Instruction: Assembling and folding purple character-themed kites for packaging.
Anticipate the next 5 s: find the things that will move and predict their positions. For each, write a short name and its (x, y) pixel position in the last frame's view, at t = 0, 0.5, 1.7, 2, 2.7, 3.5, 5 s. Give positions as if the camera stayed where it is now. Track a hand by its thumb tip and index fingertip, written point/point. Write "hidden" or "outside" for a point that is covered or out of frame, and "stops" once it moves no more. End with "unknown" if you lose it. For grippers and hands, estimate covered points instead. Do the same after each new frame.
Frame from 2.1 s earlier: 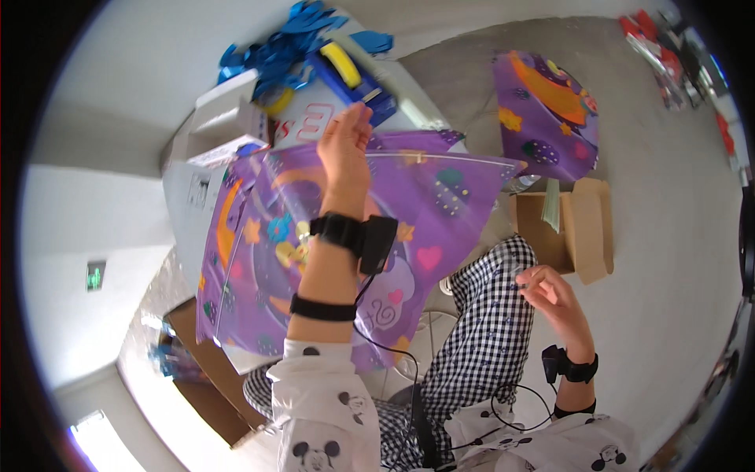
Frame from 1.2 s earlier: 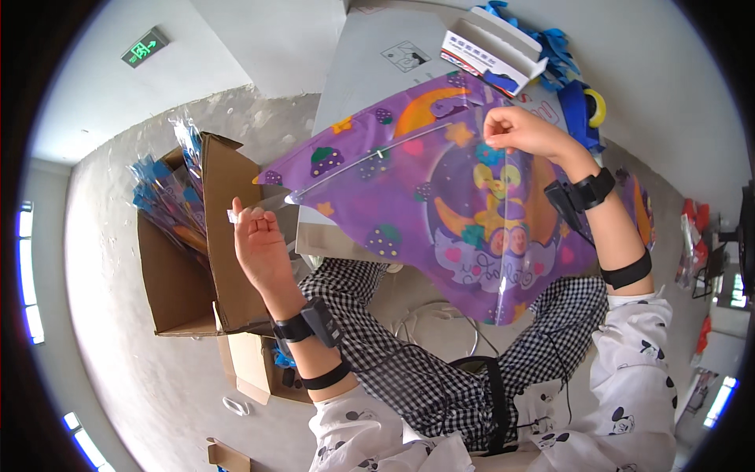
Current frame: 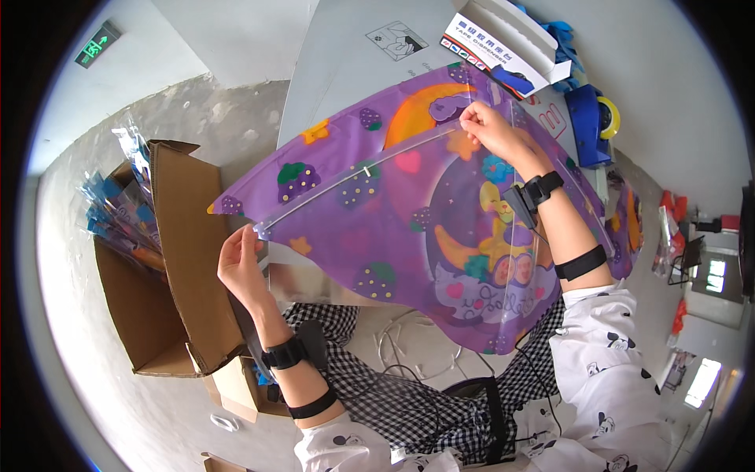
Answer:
left hand: (248, 226)/(249, 227) (251, 230)/(249, 232) (256, 231)/(252, 234) (257, 231)/(253, 235) (259, 231)/(254, 235) (250, 232)/(238, 232) (264, 221)/(255, 219)
right hand: (459, 124)/(462, 122) (458, 122)/(465, 111) (455, 121)/(465, 110) (454, 121)/(464, 111) (456, 122)/(463, 111) (458, 121)/(467, 110) (294, 246)/(275, 222)

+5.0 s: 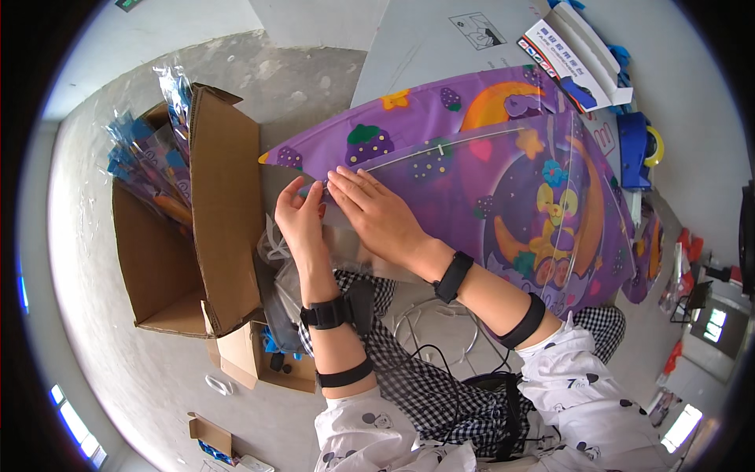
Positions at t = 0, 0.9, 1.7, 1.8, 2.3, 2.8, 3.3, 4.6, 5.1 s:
left hand: (318, 181)/(306, 178) (311, 184)/(296, 178) (305, 186)/(289, 181) (305, 187)/(289, 182) (309, 189)/(295, 178) (310, 194)/(299, 177) (310, 196)/(300, 172) (316, 196)/(296, 167) (325, 197)/(297, 164)
right hand: (351, 212)/(335, 183) (435, 185)/(442, 143) (497, 156)/(510, 124) (475, 167)/(485, 131) (508, 179)/(515, 148) (346, 190)/(343, 183) (334, 196)/(332, 189) (331, 194)/(338, 193) (338, 189)/(346, 190)

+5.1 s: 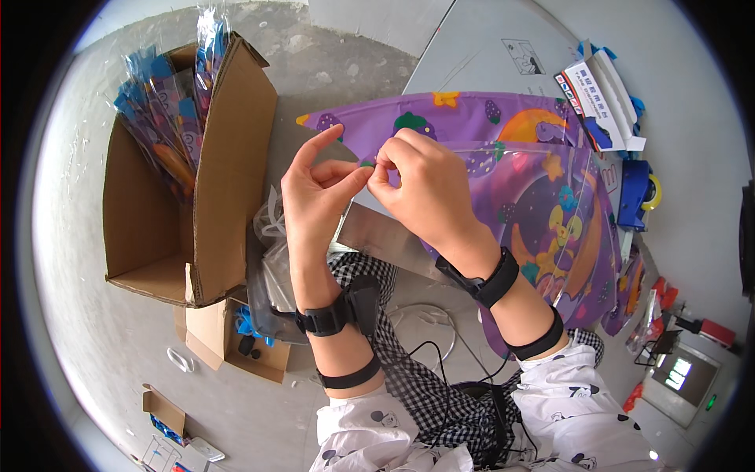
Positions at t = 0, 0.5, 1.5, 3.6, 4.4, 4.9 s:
left hand: (367, 171)/(340, 132) (366, 166)/(337, 128) (375, 165)/(337, 119) (375, 161)/(376, 154) (375, 157)/(377, 153) (381, 162)/(382, 155)
right hand: (383, 167)/(392, 169) (387, 167)/(394, 162) (398, 166)/(406, 165) (398, 162)/(404, 162) (399, 163)/(406, 160) (397, 159)/(400, 156)

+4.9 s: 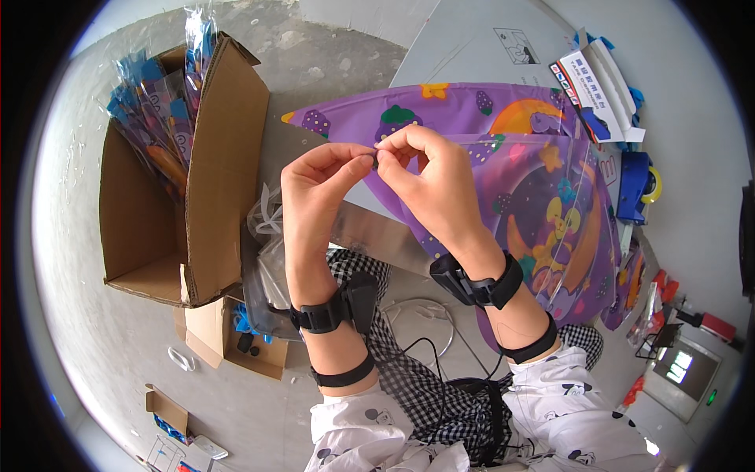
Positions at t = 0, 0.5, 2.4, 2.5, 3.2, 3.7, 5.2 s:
purple cartoon kite: (534, 216) (533, 216) (531, 219) (533, 220) (533, 221) (534, 217) (516, 208)
left hand: (365, 158)/(366, 151) (365, 157)/(368, 149) (332, 157)/(317, 145) (330, 157)/(314, 144) (336, 162)/(305, 150) (349, 162)/(313, 138) (363, 150)/(314, 113)
right hand: (381, 155)/(384, 151) (388, 154)/(390, 156) (421, 183)/(420, 166) (421, 188)/(419, 171) (423, 213)/(419, 189) (372, 157)/(368, 147) (374, 136)/(383, 135)

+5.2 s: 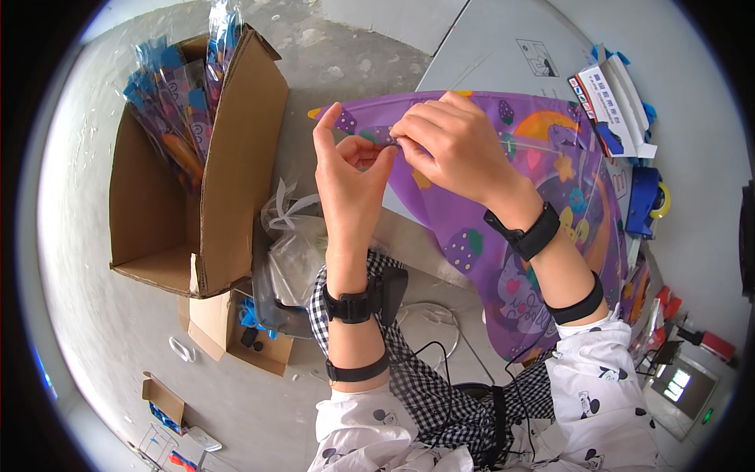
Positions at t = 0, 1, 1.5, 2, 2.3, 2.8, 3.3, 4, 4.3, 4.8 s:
left hand: (391, 149)/(343, 110) (397, 148)/(352, 104) (393, 146)/(346, 101) (392, 150)/(350, 98) (391, 154)/(355, 98) (390, 148)/(382, 143) (380, 142)/(375, 139) (382, 144)/(377, 143) (378, 150)/(373, 152) (378, 135)/(375, 137)

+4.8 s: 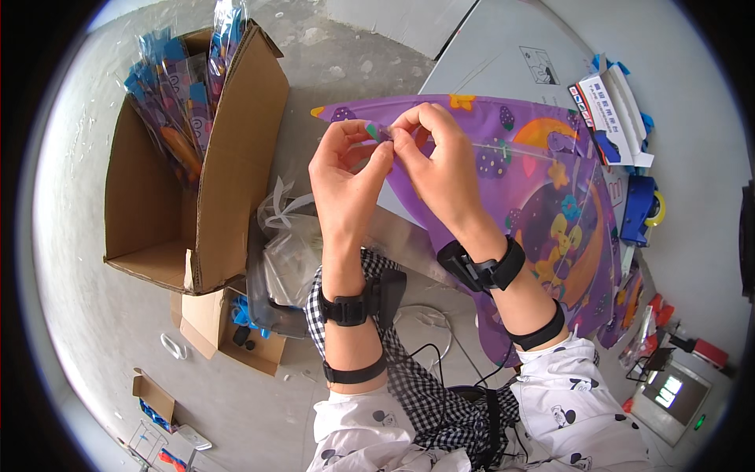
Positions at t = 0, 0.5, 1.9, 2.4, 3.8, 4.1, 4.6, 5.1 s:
purple cartoon kite: (536, 221) (535, 221) (531, 232) stops
left hand: (381, 137)/(377, 138) (363, 135)/(363, 142) (368, 151)/(361, 157) (328, 143)/(341, 155) (472, 181)/(462, 145) (498, 178)/(491, 137) unknown

